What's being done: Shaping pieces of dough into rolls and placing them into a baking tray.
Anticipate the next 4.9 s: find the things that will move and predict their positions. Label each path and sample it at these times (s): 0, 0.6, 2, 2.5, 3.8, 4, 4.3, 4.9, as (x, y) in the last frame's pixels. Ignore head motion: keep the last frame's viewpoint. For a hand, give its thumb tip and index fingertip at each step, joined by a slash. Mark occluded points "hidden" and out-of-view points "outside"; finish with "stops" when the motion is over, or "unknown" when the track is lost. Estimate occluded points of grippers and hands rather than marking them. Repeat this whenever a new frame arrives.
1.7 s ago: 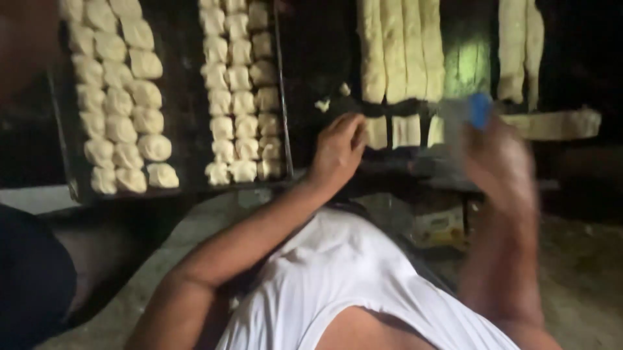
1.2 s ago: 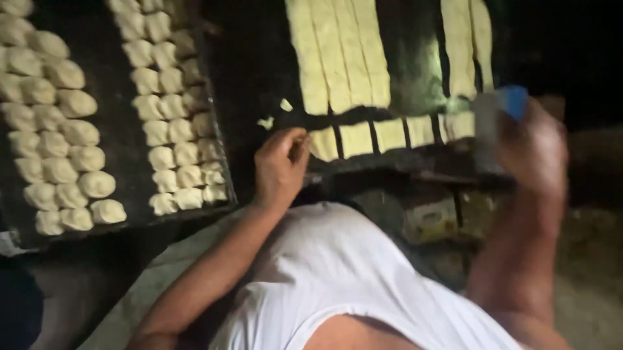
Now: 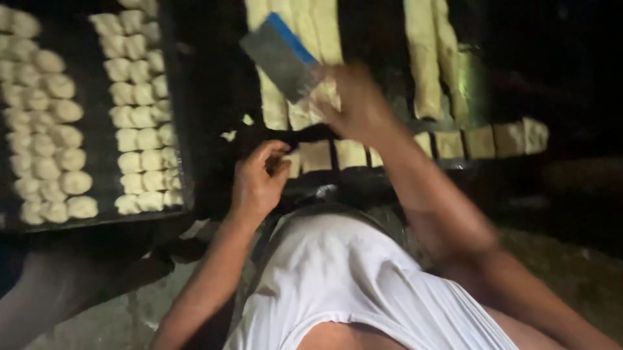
metal dough scraper with blue handle: (280, 56) (248, 90) stops
square piece of dough: (291, 163) (309, 163) (306, 166) (299, 169) (114, 162) (90, 167) (89, 111) (136, 15)
left hand: (284, 160)/(281, 142) (304, 169)/(307, 157) (288, 184)/(296, 175) (269, 194)/(273, 190) (85, 201)/(49, 167) (48, 201)/(22, 175) (54, 131)/(40, 111) (126, 14)/(119, 15)
right hand: (313, 96)/(315, 68) (381, 166)/(377, 157) (293, 189)/(288, 182) (289, 172)/(286, 166) (87, 60)/(90, 61) outside (146, 44)/(143, 33) (307, 167)/(312, 156)

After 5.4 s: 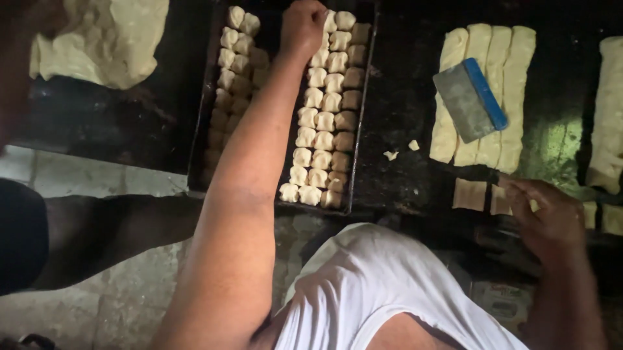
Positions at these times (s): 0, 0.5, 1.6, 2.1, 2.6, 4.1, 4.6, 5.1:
square piece of dough: (469, 194) (469, 194) (411, 191) (380, 201) (449, 215) (610, 204) outside outside
left hand: (325, 9)/(322, 10) (307, 19)/(302, 21) (401, 189)/(399, 172) (371, 196)/(372, 180) (447, 211)/(456, 206) (608, 213)/(609, 189) outside outside
right hand: (510, 191)/(514, 179) (527, 179)/(530, 176) (467, 218)/(466, 202) (403, 237)/(395, 230) (451, 218)/(464, 206) outside outside outside

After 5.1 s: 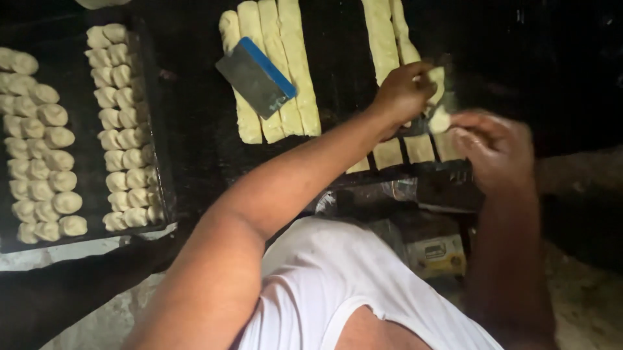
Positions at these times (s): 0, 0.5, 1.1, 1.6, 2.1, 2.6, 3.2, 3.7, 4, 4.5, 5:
square piece of dough: (435, 85) (313, 100) (80, 156) (12, 220) (112, 212) (86, 199) stops
square piece of dough: (358, 163) (358, 163) hidden hidden hidden (354, 143) (453, 37) (442, 81) (387, 96) (282, 106) (213, 124)
left hand: (434, 88)/(433, 68) (298, 114)/(307, 99) (27, 193)/outside outside (29, 236)/(27, 237) (172, 159)/(163, 144) (453, 42)/(456, 21) (440, 78)/(442, 59) (386, 111)/(390, 96) (219, 126)/(215, 109) (123, 196)/(109, 163)
right hand: (459, 135)/(454, 124) (303, 136)/(293, 129) (182, 147)/(180, 127) (40, 206)/(39, 189) (76, 138)/(70, 136) (332, 154)/(334, 148) (445, 78)/(453, 69) (458, 86)/(463, 75) (391, 94)/(395, 79) (259, 135)/(259, 128) (138, 157)/(128, 144)

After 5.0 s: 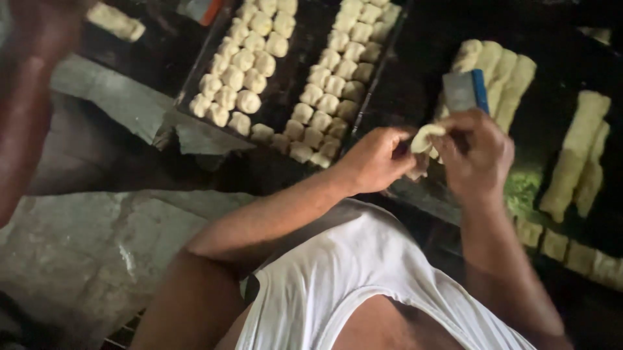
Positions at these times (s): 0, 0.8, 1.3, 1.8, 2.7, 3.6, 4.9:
square piece of dough: hidden hidden hidden hidden (565, 190) (593, 220) (392, 136)
left hand: (426, 160)/(430, 131) (261, 126)/(243, 87) (239, 115)/(237, 109) (249, 122)/(261, 110) (567, 200)/(560, 187) (599, 240)/(595, 217) (392, 150)/(407, 134)
right hand: (437, 138)/(447, 126) (304, 120)/(304, 104) (292, 95)/(280, 84) unknown

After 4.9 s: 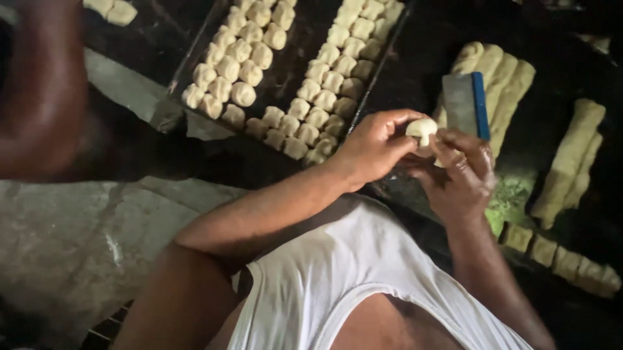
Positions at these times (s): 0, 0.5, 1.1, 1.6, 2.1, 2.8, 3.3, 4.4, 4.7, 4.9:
square piece of dough: (422, 130) (318, 122) (165, 95) hidden hidden hidden hidden hidden hidden hidden
square piece of dough: (517, 238) (517, 238) (517, 238) (517, 238) (517, 238) (493, 187) (474, 178) (394, 132) (389, 128) (378, 137)
left hand: (418, 144)/(434, 129) (319, 125)/(307, 108) (177, 104)/(159, 77) (232, 115)/(223, 109) (325, 113)/(329, 102) (523, 197)/(524, 187) (502, 183)/(505, 170) (396, 131)/(389, 131) (377, 138)/(386, 108) (366, 128)/(381, 116)
right hand: (411, 159)/(433, 140) (328, 127)/(310, 107) (234, 93)/(239, 79) (311, 69)/(304, 63) (545, 214)/(536, 208) (571, 215)/(576, 206) (535, 247)/(532, 237) (408, 125)/(408, 108) (397, 119)/(404, 109) (379, 143)/(382, 123)

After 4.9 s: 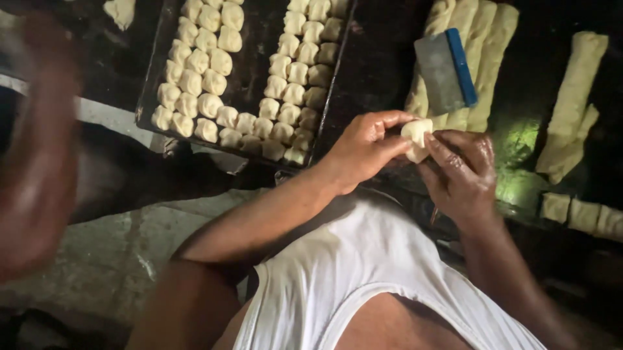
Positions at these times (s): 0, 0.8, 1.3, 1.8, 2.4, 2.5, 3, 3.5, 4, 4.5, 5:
square piece of dough: (417, 137) (347, 123) hidden hidden hidden hidden hidden hidden hidden hidden hidden
square piece of dough: (556, 207) (556, 207) (556, 207) (556, 207) (556, 207) (561, 233) (417, 164) (353, 105) (340, 102) (381, 128) (371, 131)
thin strip of dough: (578, 141) (578, 141) (578, 141) (578, 141) (578, 141) (578, 141) (520, 124) (431, 39) (320, 91) stops
left hand: (408, 142)/(422, 126) (345, 140)/(329, 94) (215, 117)/(205, 102) (248, 110)/(255, 109) (300, 108)/(304, 76) (343, 120)/(354, 92) (429, 168)/(430, 157) (339, 127)/(334, 108) (326, 109)/(325, 104) (369, 148)/(371, 141) (354, 131)/(356, 123)
right hand: (424, 155)/(426, 138) (354, 123)/(351, 107) (252, 99)/(250, 91) (477, 145)/(478, 135) outside (585, 237)/(596, 228) (482, 158)/(501, 153) (379, 108)/(377, 99) (343, 177)/(337, 169) (381, 131)/(381, 123) (369, 144)/(376, 140)

